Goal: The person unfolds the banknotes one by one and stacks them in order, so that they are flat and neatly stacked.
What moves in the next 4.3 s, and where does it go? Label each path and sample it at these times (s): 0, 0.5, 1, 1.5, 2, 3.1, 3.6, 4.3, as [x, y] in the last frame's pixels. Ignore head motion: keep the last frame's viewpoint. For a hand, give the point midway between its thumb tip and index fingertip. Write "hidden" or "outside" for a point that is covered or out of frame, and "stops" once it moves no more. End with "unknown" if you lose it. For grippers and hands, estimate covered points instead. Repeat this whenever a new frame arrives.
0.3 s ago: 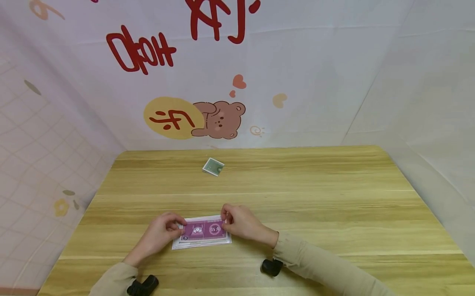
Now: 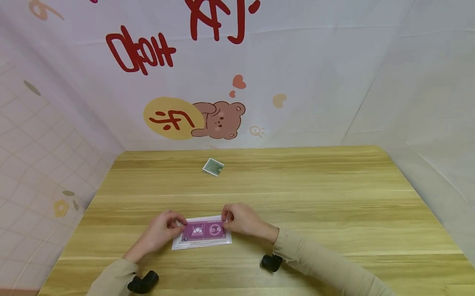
green banknote: [213, 167] [213, 167] [213, 167] [213, 171] [213, 174] [215, 186] [216, 189] [216, 205]
left hand: [183, 228] [191, 204] [196, 190] [200, 176] [202, 171] [210, 182] [216, 186] [197, 199]
right hand: [224, 224] [224, 195] [221, 174] [222, 176] [222, 180] [215, 185] [216, 183] [231, 198]

